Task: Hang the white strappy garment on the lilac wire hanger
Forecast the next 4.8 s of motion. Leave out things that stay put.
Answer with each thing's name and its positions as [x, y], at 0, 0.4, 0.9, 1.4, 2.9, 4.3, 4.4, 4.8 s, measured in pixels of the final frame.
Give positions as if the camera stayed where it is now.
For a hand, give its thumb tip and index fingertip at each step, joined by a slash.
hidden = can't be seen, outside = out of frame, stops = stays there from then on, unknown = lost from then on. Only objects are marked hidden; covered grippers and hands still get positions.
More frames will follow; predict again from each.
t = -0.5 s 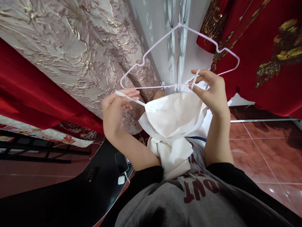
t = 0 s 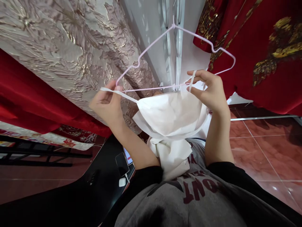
lilac wire hanger: [175, 59] [175, 60] [174, 59] [175, 59] [174, 60] [169, 58] stops
white strappy garment: [172, 125] [174, 126] [175, 127] [180, 126] [174, 128] stops
left hand: [121, 88]/[115, 80] [130, 70]/[138, 69] [113, 85]/[124, 82] [113, 82]/[124, 87] [144, 80]/[143, 81] [137, 80]/[133, 75] [137, 79]/[133, 76] [138, 80]/[133, 78]
right hand: [188, 89]/[186, 76] [188, 90]/[186, 79] [188, 86]/[188, 78] [225, 60]/[231, 62] [171, 96]/[170, 91] [212, 73]/[207, 70] [212, 75]/[208, 71] [205, 73]/[203, 80]

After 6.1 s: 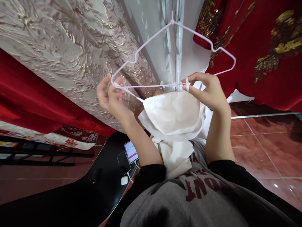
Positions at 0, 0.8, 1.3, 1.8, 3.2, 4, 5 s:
white strappy garment: [173, 125] [174, 125] [177, 125] [182, 123] [175, 125] [173, 125] [178, 120]
left hand: [120, 90]/[109, 80] [127, 63]/[130, 54] [119, 82]/[110, 74] [114, 82]/[108, 72] [142, 74]/[146, 76] [126, 80]/[129, 82] [135, 78]/[128, 79]
right hand: [180, 87]/[182, 87] [181, 88]/[186, 88] [201, 74]/[205, 69] [225, 59]/[235, 51] [174, 90]/[174, 94] [186, 77]/[184, 73] [245, 59]/[269, 31]

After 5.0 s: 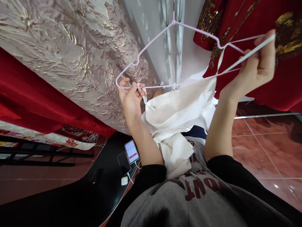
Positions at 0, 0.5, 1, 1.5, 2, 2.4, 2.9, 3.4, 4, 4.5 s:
lilac wire hanger: [178, 56] [176, 57] [174, 58] [171, 58] [174, 58] [168, 59] [174, 58] [174, 57] [171, 59] [171, 58]
white strappy garment: [178, 120] [179, 122] [176, 125] [169, 125] [173, 125] [173, 125] [180, 123] [178, 124] [176, 125] [179, 123]
left hand: [135, 79]/[128, 80] [133, 81]/[127, 80] [135, 81]/[128, 81] [112, 80]/[99, 81] [124, 65]/[131, 63] [117, 78]/[128, 83] [120, 74]/[128, 84] [118, 72]/[131, 84] [121, 83]/[118, 80] [121, 67]/[100, 48]

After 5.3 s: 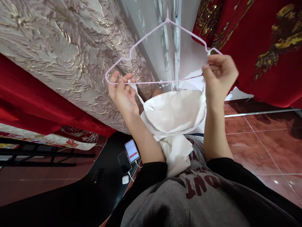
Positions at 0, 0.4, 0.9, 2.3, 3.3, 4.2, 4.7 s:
left hand: [121, 78]/[118, 72] [118, 74]/[121, 76] [122, 79]/[118, 82] [112, 92]/[95, 90] [124, 59]/[119, 62] [124, 77]/[133, 79] [121, 73]/[137, 77]
right hand: [200, 70]/[202, 62] [206, 65]/[201, 70] [227, 49]/[237, 26] [179, 84]/[179, 84] [179, 85]/[179, 88] [209, 52]/[215, 54] [174, 88]/[173, 87]

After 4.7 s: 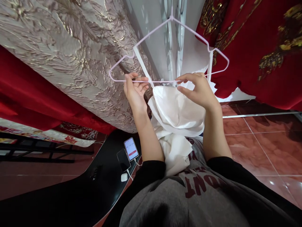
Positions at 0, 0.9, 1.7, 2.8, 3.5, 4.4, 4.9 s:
lilac wire hanger: [170, 54] [174, 53] [174, 53] [171, 52] [174, 52] [176, 53] [176, 52]
white strappy garment: [178, 121] [176, 122] [172, 123] [174, 122] [180, 123] [174, 121] [176, 122]
left hand: [123, 70]/[139, 74] [136, 84]/[150, 90] [121, 77]/[117, 70] [129, 67]/[143, 80] [134, 67]/[144, 81] [124, 71]/[121, 66] [122, 63]/[123, 63]
right hand: [176, 86]/[175, 85] [184, 79]/[183, 80] [182, 85]/[180, 82] [202, 58]/[204, 39] [226, 60]/[221, 65] [189, 75]/[186, 77] [187, 78]/[186, 80]

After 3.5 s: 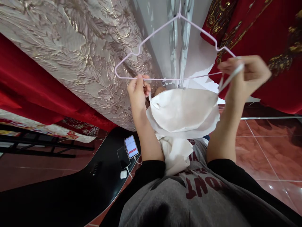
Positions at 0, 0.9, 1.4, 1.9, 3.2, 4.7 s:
white strappy garment: [182, 123] [176, 121] [178, 122] [180, 122] [181, 123] [177, 122]
left hand: [138, 65]/[148, 79] [128, 69]/[125, 63] [126, 60]/[128, 60] [126, 75]/[129, 74] [129, 72]/[133, 74] [118, 65]/[122, 52]
right hand: [233, 61]/[228, 65] [193, 75]/[190, 77] [191, 78]/[190, 80] [215, 66]/[211, 59] [213, 67]/[208, 62] [180, 86]/[177, 84]

